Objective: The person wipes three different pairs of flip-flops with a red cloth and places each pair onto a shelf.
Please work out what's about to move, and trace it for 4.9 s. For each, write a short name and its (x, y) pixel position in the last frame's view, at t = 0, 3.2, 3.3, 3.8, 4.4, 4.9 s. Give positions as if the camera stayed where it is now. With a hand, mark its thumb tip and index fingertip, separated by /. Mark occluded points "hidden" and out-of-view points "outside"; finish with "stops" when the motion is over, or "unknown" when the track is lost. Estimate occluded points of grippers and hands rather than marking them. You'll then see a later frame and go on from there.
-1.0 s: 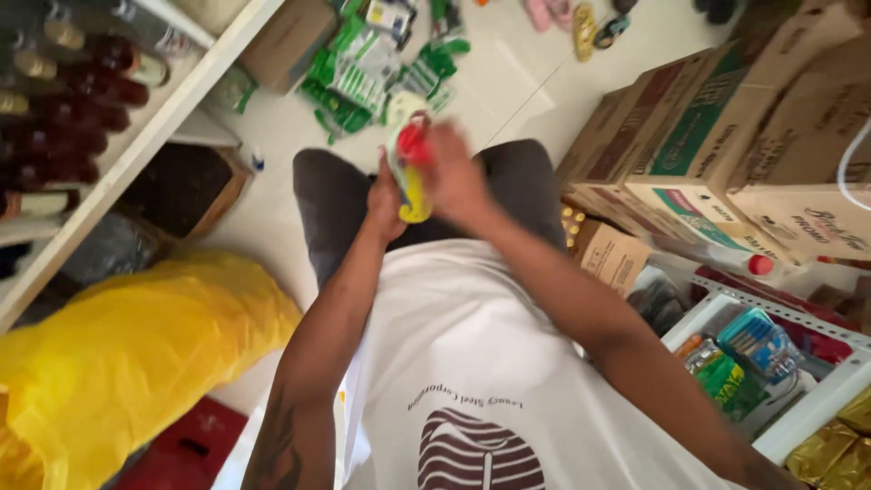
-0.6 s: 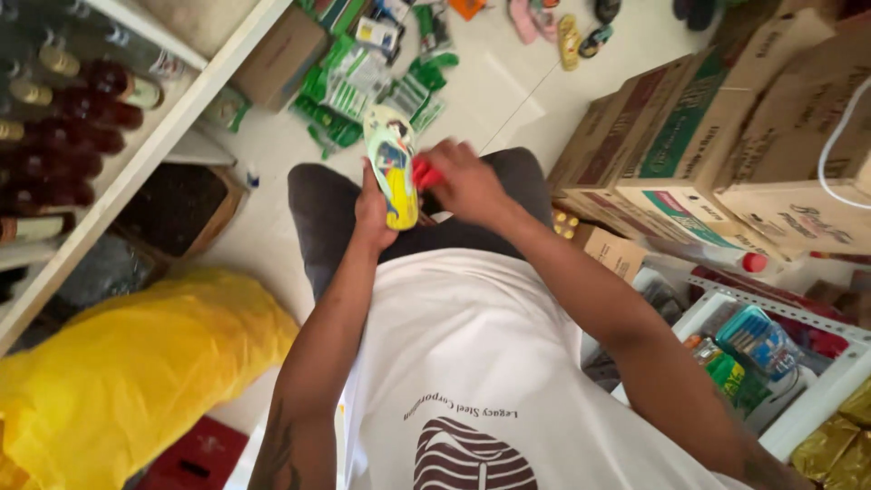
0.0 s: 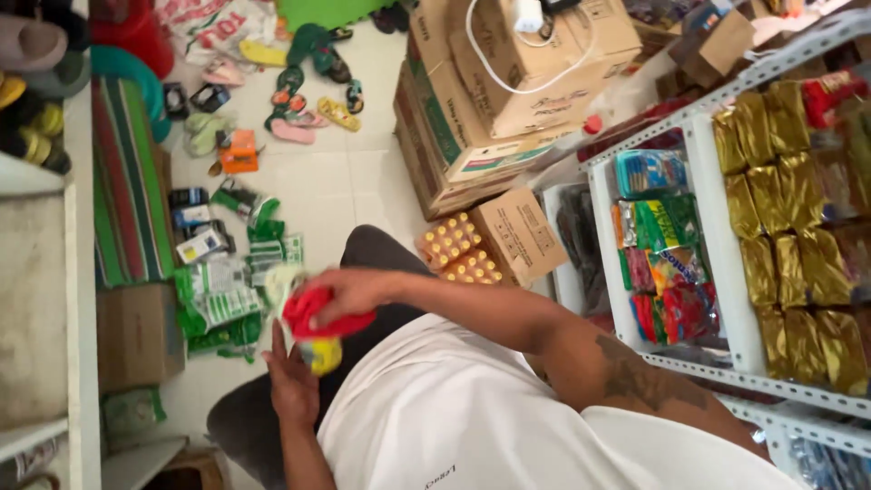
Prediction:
red cloth: (324, 313) (241, 323) (271, 358) (259, 372) (270, 399) (262, 379)
mint and yellow flip-flop: (299, 320) hidden (268, 338) (269, 352) (282, 321) (281, 333)
right hand: (315, 329)/(294, 312) (250, 322)/(234, 297) (275, 354)/(253, 342) (269, 362)/(244, 349) (281, 391)/(256, 393) (270, 373)/(248, 367)

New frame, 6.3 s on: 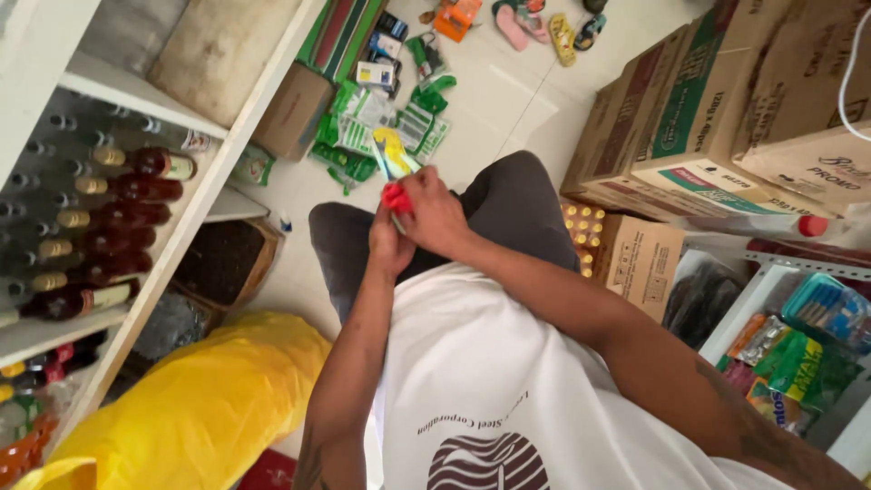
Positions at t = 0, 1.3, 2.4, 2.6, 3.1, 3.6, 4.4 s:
red cloth: (396, 199) (419, 191) (418, 193) (413, 228) (416, 200) (424, 166) (464, 140)
mint and yellow flip-flop: (397, 174) (380, 179) (397, 183) (395, 177) (420, 193) (427, 211) (398, 188)
left hand: (384, 192)/(406, 183) (352, 198)/(396, 175) (389, 194)/(416, 190) (386, 193)/(414, 188) (422, 213)/(423, 190) (434, 221)/(432, 194) (400, 204)/(420, 190)
right hand: (402, 213)/(401, 183) (416, 208)/(422, 186) (422, 206)/(419, 179) (423, 237)/(415, 212) (426, 204)/(414, 180) (426, 175)/(424, 140) (460, 142)/(466, 118)

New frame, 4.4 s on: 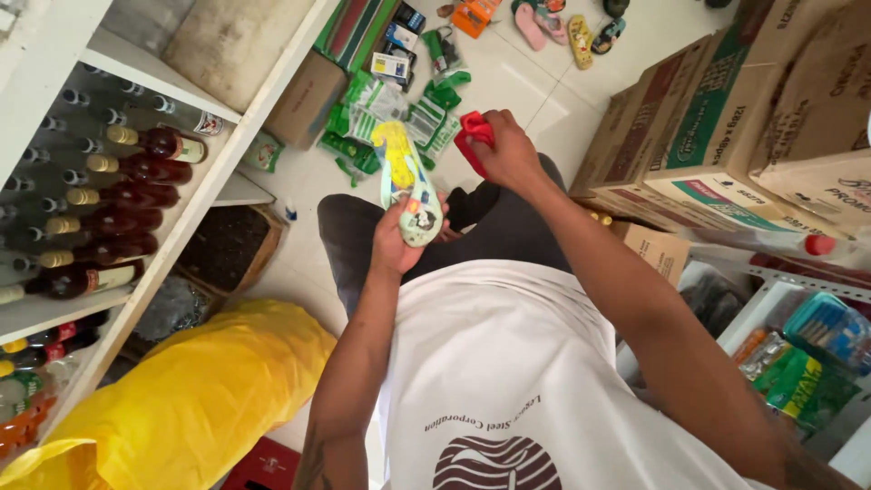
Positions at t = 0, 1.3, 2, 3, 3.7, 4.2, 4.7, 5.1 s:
red cloth: (475, 139) (404, 230) (417, 209) (423, 165) outside outside outside outside
mint and yellow flip-flop: (407, 184) (382, 177) (387, 171) (422, 199) (446, 195) (442, 194) (442, 187) (436, 173)
left hand: (408, 200)/(429, 187) (379, 189)/(403, 174) (371, 179)/(401, 170) (411, 195)/(414, 174) (432, 190)/(445, 175) (427, 187)/(441, 175) (425, 182)/(442, 172) (410, 174)/(439, 173)
right hand: (472, 140)/(478, 116) (416, 239)/(403, 214) (421, 223)/(409, 198) (422, 180)/(432, 150) outside outside outside outside

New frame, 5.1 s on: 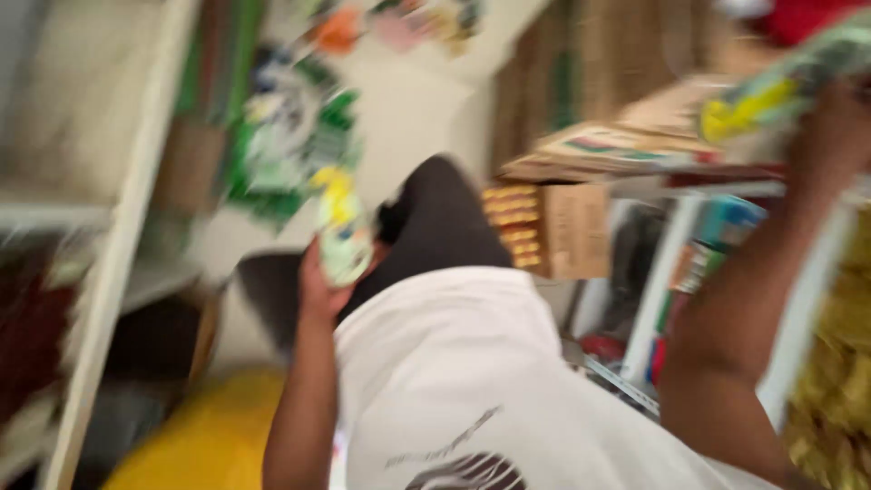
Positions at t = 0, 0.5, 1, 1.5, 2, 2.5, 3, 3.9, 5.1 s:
mint and yellow flip-flop: (340, 226) (342, 236) (339, 256) (330, 251) (314, 241) (306, 234) (317, 239) (303, 244) (310, 250)
mint and yellow flip-flop: (780, 90) (378, 199) (346, 212) (329, 246) (331, 233) (330, 216) (322, 224) (312, 239) (314, 243)
left hand: (315, 237)/(344, 224) (319, 245)/(352, 231) (311, 243)/(352, 232) (310, 251)/(334, 229) (321, 250)/(313, 226) (289, 252)/(315, 226) (306, 252)/(313, 228) (316, 249)/(318, 233) (317, 248)/(323, 234)
right hand: (829, 93)/(814, 110) (414, 181)/(397, 151) (370, 223)/(352, 234) (366, 269)/(345, 280) (348, 282)/(334, 246) (371, 233)/(351, 193) (356, 254)/(336, 212) (344, 288)/(316, 236) (343, 278)/(315, 240)

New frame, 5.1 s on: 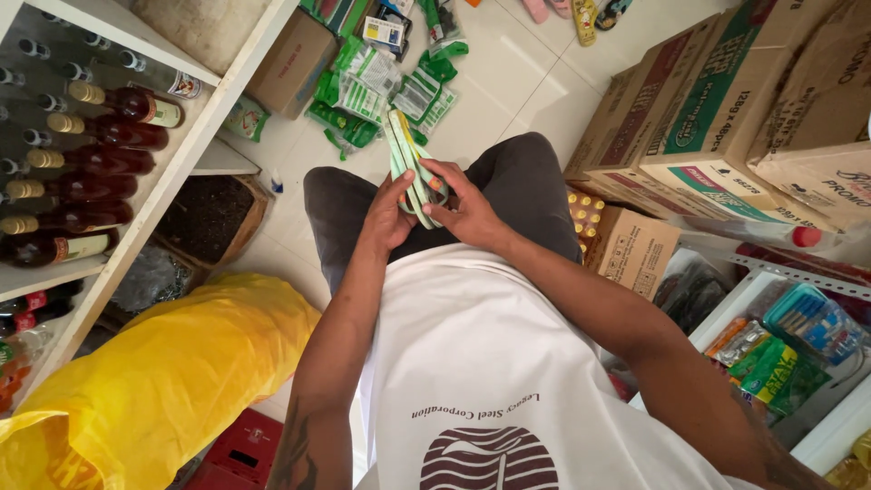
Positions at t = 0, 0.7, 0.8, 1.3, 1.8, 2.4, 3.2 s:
mint and yellow flip-flop: (404, 170) (403, 170) (405, 169) (401, 178) (391, 185) (376, 163) (428, 89)
mint and yellow flip-flop: (416, 165) (416, 165) (416, 163) (413, 172) (401, 175) (384, 153) (435, 84)
left hand: (410, 172)/(418, 162) (416, 180)/(417, 158) (417, 181)/(416, 157) (419, 188)/(417, 166) (400, 185)/(414, 174) (372, 164)/(411, 152) (417, 85)/(429, 91)
right hand: (425, 211)/(419, 162) (426, 214)/(421, 167) (427, 214)/(423, 167) (425, 214)/(419, 169) (439, 202)/(439, 165) (428, 176)/(414, 188) (447, 115)/(456, 103)

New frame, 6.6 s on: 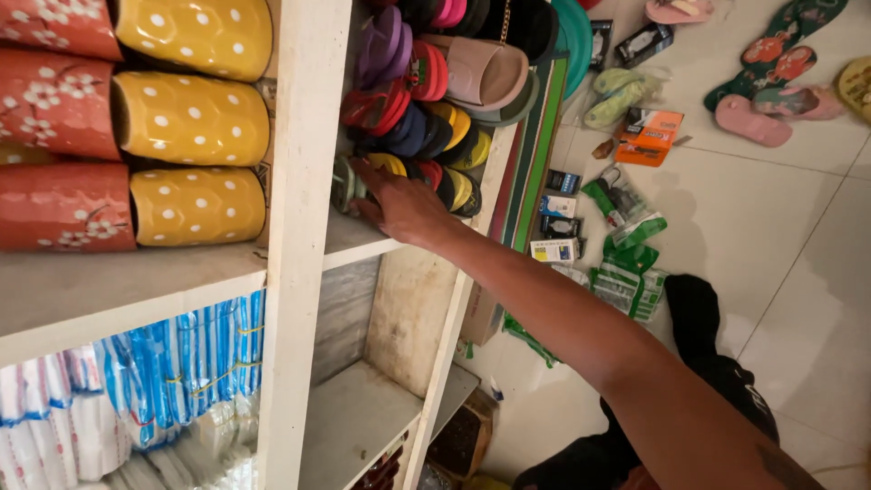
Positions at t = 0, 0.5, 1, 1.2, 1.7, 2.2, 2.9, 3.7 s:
mint and yellow flip-flop: (340, 185) (338, 191) (356, 195) (356, 195) (356, 195) hidden hidden hidden
mint and yellow flip-flop: (352, 185) (350, 190) (369, 193) (369, 193) (369, 193) hidden hidden hidden
right hand: (353, 206)/(351, 155) (350, 211)/(348, 157) (551, 331)/(553, 311) (631, 413)/(638, 410) outside unknown

